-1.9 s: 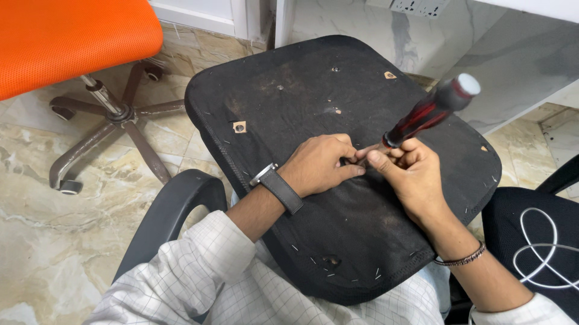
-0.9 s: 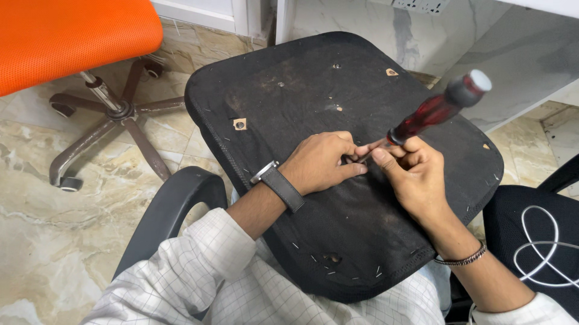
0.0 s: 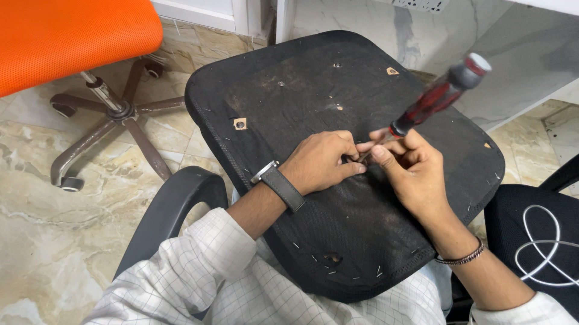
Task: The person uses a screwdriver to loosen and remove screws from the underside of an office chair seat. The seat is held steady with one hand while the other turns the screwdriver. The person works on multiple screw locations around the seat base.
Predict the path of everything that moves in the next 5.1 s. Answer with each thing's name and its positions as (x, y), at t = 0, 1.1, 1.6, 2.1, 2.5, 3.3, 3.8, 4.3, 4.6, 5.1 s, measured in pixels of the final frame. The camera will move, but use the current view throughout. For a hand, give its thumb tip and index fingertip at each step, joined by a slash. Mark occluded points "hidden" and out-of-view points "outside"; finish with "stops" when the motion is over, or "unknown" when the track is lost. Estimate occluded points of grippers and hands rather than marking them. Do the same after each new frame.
red and black screwdriver: (420, 110) (400, 125) (423, 125) (428, 124) (424, 118) (421, 113) (421, 116) (418, 117) (408, 113) (421, 129)
right hand: (379, 148)/(374, 138) (371, 156)/(374, 145) (374, 154)/(375, 156) (377, 151)/(374, 154) (382, 149)/(374, 143) (379, 149)/(375, 143) (378, 151)/(367, 149) (379, 151)/(372, 143) (372, 153)/(367, 147) (369, 156)/(368, 155)

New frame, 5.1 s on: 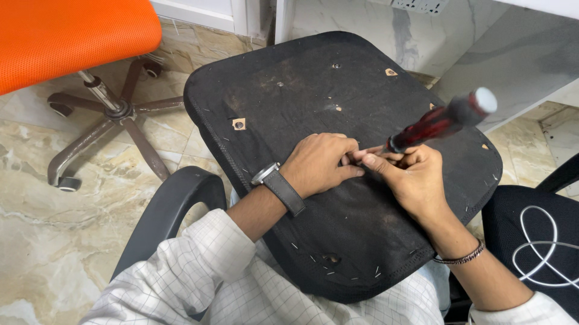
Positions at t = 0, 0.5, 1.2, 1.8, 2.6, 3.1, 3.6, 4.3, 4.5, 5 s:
red and black screwdriver: (421, 130) (400, 126) (396, 120) (395, 130) (413, 120) (422, 129) (411, 126) (413, 113) (414, 121) (417, 119)

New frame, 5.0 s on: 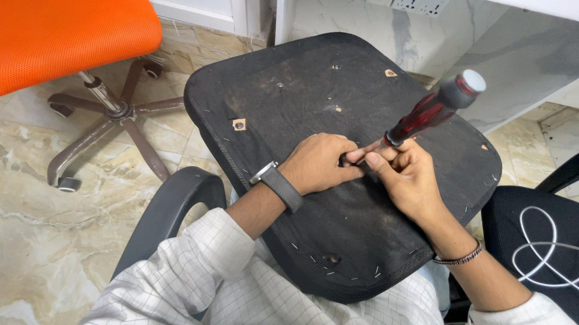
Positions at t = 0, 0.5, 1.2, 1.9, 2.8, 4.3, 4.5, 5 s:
red and black screwdriver: (417, 119) (382, 128) (375, 102) (409, 94) (447, 120) (425, 135) (433, 132) (424, 132)
right hand: (371, 155)/(369, 153) (368, 156)/(360, 152) (392, 138)/(383, 153) (410, 128)/(402, 154) (397, 137)/(377, 152) (368, 155)/(363, 153) (366, 157)/(365, 156) (374, 153)/(366, 151)

